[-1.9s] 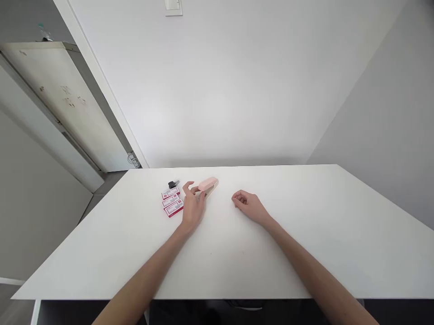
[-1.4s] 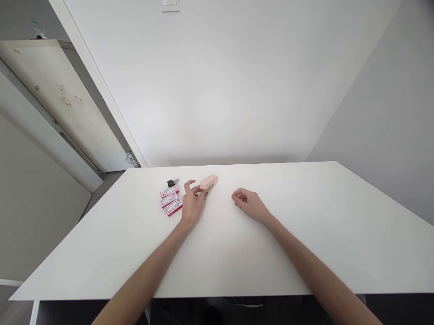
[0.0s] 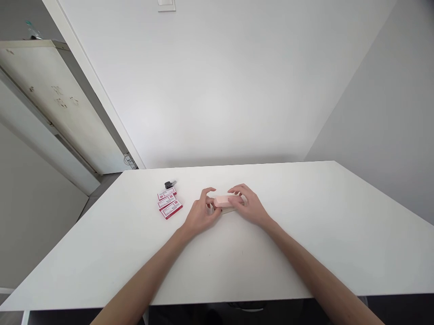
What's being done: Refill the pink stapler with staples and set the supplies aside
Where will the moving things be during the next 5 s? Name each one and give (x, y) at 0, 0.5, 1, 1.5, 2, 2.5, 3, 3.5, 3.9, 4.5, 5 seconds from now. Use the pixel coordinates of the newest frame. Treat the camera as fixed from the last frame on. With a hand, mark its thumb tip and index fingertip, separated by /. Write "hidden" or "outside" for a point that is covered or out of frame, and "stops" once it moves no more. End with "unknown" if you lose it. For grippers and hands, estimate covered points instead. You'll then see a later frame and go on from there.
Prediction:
red and white staple box: (171, 209) (171, 209) (171, 209) (171, 209) (171, 209) (171, 209) (171, 210) (170, 210) (173, 212) (190, 216) (184, 210)
left hand: (219, 208)/(216, 192) (221, 207)/(219, 193) (223, 206)/(220, 193) (223, 207)/(221, 194) (227, 211)/(223, 196) (223, 209)/(221, 198) (186, 211)/(188, 207) (173, 213)/(167, 208) (175, 216)/(170, 210) (191, 222)/(187, 212) (184, 215)/(181, 205)
right hand: (231, 199)/(229, 195) (224, 207)/(225, 202) (226, 204)/(226, 200) (228, 202)/(226, 198) (230, 201)/(226, 196) (230, 200)/(226, 196) (231, 202)/(227, 197) stops

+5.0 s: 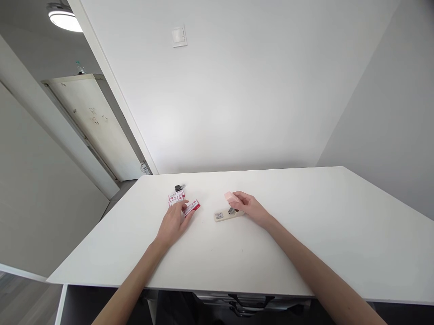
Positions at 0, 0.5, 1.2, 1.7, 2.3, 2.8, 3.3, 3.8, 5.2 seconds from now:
pink stapler: (231, 206) (226, 206) (224, 206) (229, 208) (232, 210) (232, 211) (232, 212) (233, 218) (252, 204)
red and white staple box: (191, 209) (193, 210) (201, 212) hidden hidden hidden hidden (193, 214) (193, 214)
left hand: (191, 212)/(189, 204) (192, 214)/(190, 207) (208, 231)/(215, 215) (210, 229)/(217, 219) (211, 229)/(218, 221) (212, 230)/(218, 220) (212, 230)/(219, 221) (221, 218)/(227, 210) (241, 207)/(237, 207)
right hand: (231, 204)/(229, 200) (227, 210)/(225, 202) (227, 201)/(224, 198) (248, 184)/(243, 188) (241, 189)/(242, 189) (241, 189)/(243, 193) (239, 191)/(240, 194) (249, 183)/(240, 193) (263, 179)/(255, 194)

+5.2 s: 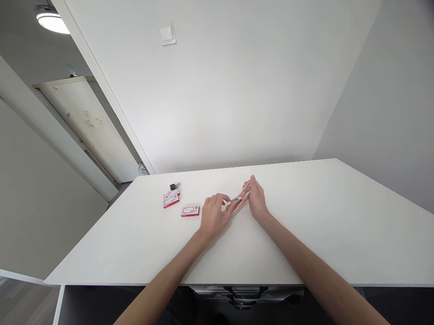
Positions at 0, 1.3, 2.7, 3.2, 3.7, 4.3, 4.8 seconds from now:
pink stapler: (241, 200) (229, 203) (223, 200) stops
red and white staple box: (191, 210) (197, 215) (199, 210) (202, 207) (203, 206) (202, 209) (208, 202)
left hand: (233, 203)/(229, 204) (199, 219)/(197, 208) (201, 217)/(199, 206) (199, 214)/(200, 205) (199, 215)/(200, 206) (196, 217)/(202, 211) (199, 213)/(200, 208)
right hand: (253, 175)/(247, 190) (255, 185)/(252, 189) (210, 216)/(206, 210) (213, 206)/(212, 208) (215, 206)/(213, 208) (212, 210)/(211, 211) (218, 198)/(219, 200)

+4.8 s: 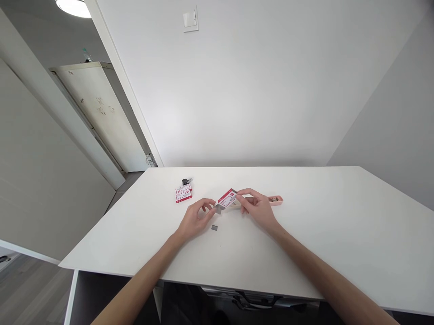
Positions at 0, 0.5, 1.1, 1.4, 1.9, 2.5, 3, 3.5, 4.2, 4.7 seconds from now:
red and white staple box: (227, 199) (225, 201) (223, 206) (222, 205) (202, 196) (200, 198) (194, 200) stops
small strip of metal staples: (214, 227) (214, 227) (214, 227) (214, 227) (214, 227) (214, 227) (215, 228) (216, 231) (221, 213) (221, 215)
left hand: (215, 209)/(215, 205) (216, 209)/(216, 211) (218, 213)/(216, 216) (218, 216)/(214, 202) (205, 201)/(202, 192) (198, 205)/(202, 196) (209, 210)/(219, 199) (213, 215)/(226, 204) (218, 217)/(218, 216) (219, 217)/(219, 217)
right hand: (237, 196)/(236, 198) (236, 198)/(237, 192) (234, 202)/(232, 198) (231, 204)/(232, 196) (227, 212)/(228, 204) (225, 225)/(221, 223) (219, 235)/(213, 229) (221, 231)/(222, 234) (224, 214)/(226, 219) (224, 216)/(224, 214)

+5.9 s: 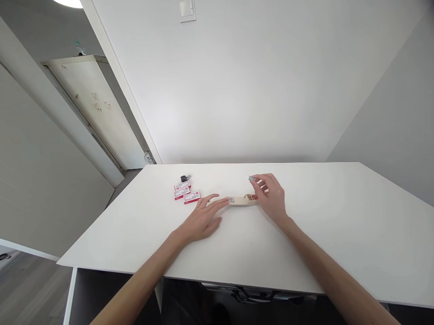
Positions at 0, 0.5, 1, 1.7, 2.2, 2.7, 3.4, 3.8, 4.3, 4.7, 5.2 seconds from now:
pink stapler: (248, 200) (247, 199) (244, 199) (244, 198) (246, 198) (241, 198) (234, 199) (236, 199) (235, 200) stops
red and white staple box: (192, 197) (192, 197) (192, 197) (192, 197) (192, 197) (192, 197) (195, 197) (196, 197) (212, 204) (216, 207) (221, 208)
small strip of metal staples: (252, 178) (256, 182) (253, 191) (250, 192) hidden hidden hidden hidden hidden hidden hidden
left hand: (219, 219)/(232, 204) (217, 218)/(229, 207) (212, 211)/(222, 204) (212, 211)/(221, 203) (211, 211)/(221, 204) (213, 217)/(228, 210) (205, 204)/(212, 203) (198, 202)/(199, 194) (214, 211)/(215, 199) (220, 216)/(217, 200) (225, 220)/(223, 203)
right hand: (254, 181)/(251, 180) (260, 184)/(256, 183) (256, 192)/(254, 192) (251, 196)/(250, 196) (266, 174)/(263, 185) (244, 193)/(243, 191) (238, 205)/(232, 192) (241, 206)/(237, 181) (240, 204)/(238, 180) (241, 218)/(235, 181) (240, 224)/(231, 188)

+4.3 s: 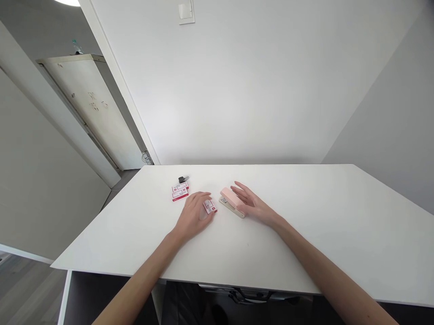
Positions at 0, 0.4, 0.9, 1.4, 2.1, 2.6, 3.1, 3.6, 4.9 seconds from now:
red and white staple box: (210, 206) (214, 209) (219, 209) (220, 208) (221, 213) stops
pair of red and white staple boxes: (180, 191) (180, 191) (180, 191) (180, 191) (191, 194) (193, 197) (192, 196) (213, 206) (220, 208)
left hand: (212, 212)/(213, 200) (217, 218)/(214, 202) (222, 222)/(221, 204) (220, 219)/(217, 198) (196, 199)/(189, 188) (199, 200)/(196, 194) (198, 197)/(191, 190) (217, 214)/(214, 195) (217, 201)/(213, 192)
right hand: (238, 206)/(235, 181) (238, 219)/(233, 183) (237, 226)/(229, 190) (233, 225)/(228, 190) (240, 195)/(236, 191) (240, 195)/(236, 192) (240, 196)/(236, 193) (239, 196)/(235, 194) (236, 201)/(232, 197)

